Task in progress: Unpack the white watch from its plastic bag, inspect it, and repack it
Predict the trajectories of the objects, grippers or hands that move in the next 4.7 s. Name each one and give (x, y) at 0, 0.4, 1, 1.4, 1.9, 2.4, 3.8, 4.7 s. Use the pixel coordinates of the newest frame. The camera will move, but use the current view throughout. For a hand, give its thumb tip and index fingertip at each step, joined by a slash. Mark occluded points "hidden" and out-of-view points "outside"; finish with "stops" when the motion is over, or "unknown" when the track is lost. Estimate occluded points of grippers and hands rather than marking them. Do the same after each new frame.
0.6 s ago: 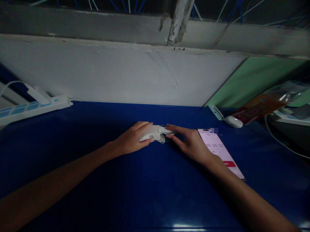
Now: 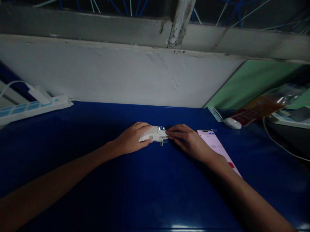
white wristwatch: (163, 135) hidden hidden hidden hidden hidden (157, 134) (153, 134)
left hand: (150, 140)/(154, 128) (151, 141)/(153, 126) (150, 143)/(153, 126) (149, 143)/(153, 126) (150, 143)/(152, 127) (150, 143)/(152, 127) (151, 141)/(157, 130) (151, 155)/(152, 123)
right hand: (171, 138)/(163, 135) (169, 139)/(162, 131) (164, 146)/(159, 132) (167, 139)/(160, 130) (160, 147)/(155, 133) (158, 149)/(155, 132) (165, 135)/(162, 130) (160, 137)/(157, 125)

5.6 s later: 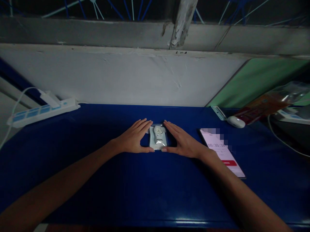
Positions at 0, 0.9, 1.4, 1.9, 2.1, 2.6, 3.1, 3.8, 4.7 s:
clear plastic bag with white card insert: (158, 137) (156, 133) (156, 133) (157, 130) (160, 129) (157, 132) stops
left hand: (153, 153)/(154, 123) (152, 143)/(153, 124) (153, 145)/(152, 124) (153, 140)/(153, 124) (152, 140)/(150, 114) (150, 140)/(151, 125) (150, 139)/(151, 120) (152, 140)/(154, 124) (154, 139)/(159, 125)
right hand: (163, 151)/(163, 123) (167, 143)/(165, 123) (166, 142)/(165, 123) (171, 135)/(164, 131) (174, 129)/(170, 125) (168, 135)/(166, 120) (167, 141)/(167, 123) (168, 132)/(160, 125) (167, 137)/(164, 127)

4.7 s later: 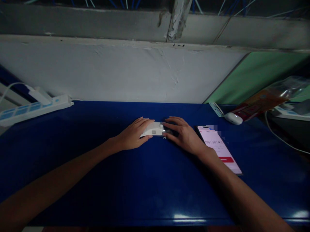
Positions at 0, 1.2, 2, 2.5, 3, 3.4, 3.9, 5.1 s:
white wristwatch: hidden (168, 125) (161, 107) (154, 114) stops
clear plastic bag with white card insert: (153, 130) (152, 128) (144, 126) stops
left hand: (151, 136)/(156, 122) (148, 135)/(153, 124) (166, 136)/(166, 138) (158, 127)/(164, 135) (161, 130)/(167, 139) stops
right hand: (164, 134)/(161, 124) (173, 125)/(168, 123) (157, 89)/(150, 93) (146, 107)/(140, 106) (152, 102)/(145, 109) (156, 98)/(142, 112) (159, 102)/(140, 111) (148, 107)/(143, 107)

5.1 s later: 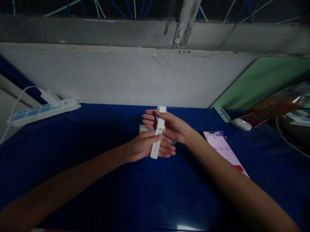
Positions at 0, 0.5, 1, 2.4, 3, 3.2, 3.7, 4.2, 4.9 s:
white wristwatch: (161, 117) (160, 118) (160, 117) (157, 123) (162, 126) (161, 126) (161, 124) (151, 122) (170, 129)
clear plastic bag with white card insert: (149, 130) (149, 130) (149, 130) (149, 130) (149, 130) (149, 130) (149, 130) (149, 130) (155, 133)
left hand: (165, 136)/(171, 143) (164, 138)/(173, 144) (164, 136)/(174, 144) (164, 132)/(168, 131) (168, 137)/(171, 143) (167, 135)/(169, 142) (165, 133)/(169, 141) (156, 126)/(154, 135) (154, 140)/(158, 127)
right hand: (153, 111)/(148, 111) (156, 112)/(146, 115) (166, 102)/(145, 113) (150, 117)/(148, 119) (153, 112)/(148, 119) (158, 107)/(145, 113) (169, 96)/(147, 107) (155, 113)/(147, 116) (177, 136)/(172, 128)

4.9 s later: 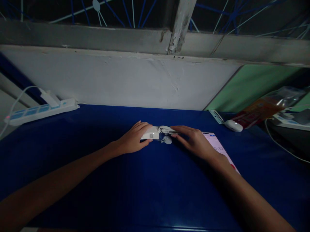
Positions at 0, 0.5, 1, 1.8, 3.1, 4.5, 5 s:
white wristwatch: (166, 130) (164, 134) (163, 136) hidden hidden hidden hidden
left hand: (151, 140)/(155, 128) (151, 142)/(155, 128) (152, 144)/(156, 130) (154, 146)/(155, 130) (153, 147)/(154, 129) (154, 148)/(155, 129) (155, 144)/(159, 131)
right hand: (173, 137)/(168, 129) (167, 140)/(161, 133) (169, 142)/(159, 136) (159, 156)/(158, 140) (158, 159)/(159, 134) (156, 161)/(156, 134) (169, 137)/(162, 132)

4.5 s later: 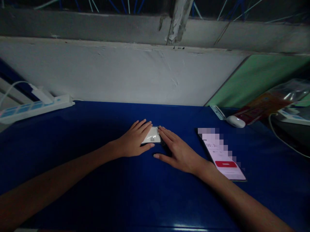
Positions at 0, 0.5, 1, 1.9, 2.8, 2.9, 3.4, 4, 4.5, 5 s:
white wristwatch: hidden hidden (164, 128) (154, 131) (156, 132) stops
clear plastic bag with white card insert: (151, 135) (155, 134) (161, 129) (153, 135) (156, 136) (156, 136) (156, 136) (154, 132) stops
left hand: (153, 145)/(154, 126) (153, 141)/(158, 128) (143, 128)/(151, 113) (150, 150)/(151, 122) (150, 150)/(151, 122) (150, 150)/(151, 122) (150, 151)/(151, 122) (142, 129)/(149, 121) (148, 142)/(149, 122) (148, 141)/(149, 122)
right hand: (154, 158)/(155, 131) (169, 134)/(161, 128) (172, 121)/(169, 118) (155, 152)/(157, 122) (162, 151)/(160, 120) (162, 150)/(161, 120) (162, 151)/(161, 120) (165, 135)/(168, 135) (165, 141)/(163, 122) (164, 143)/(163, 124)

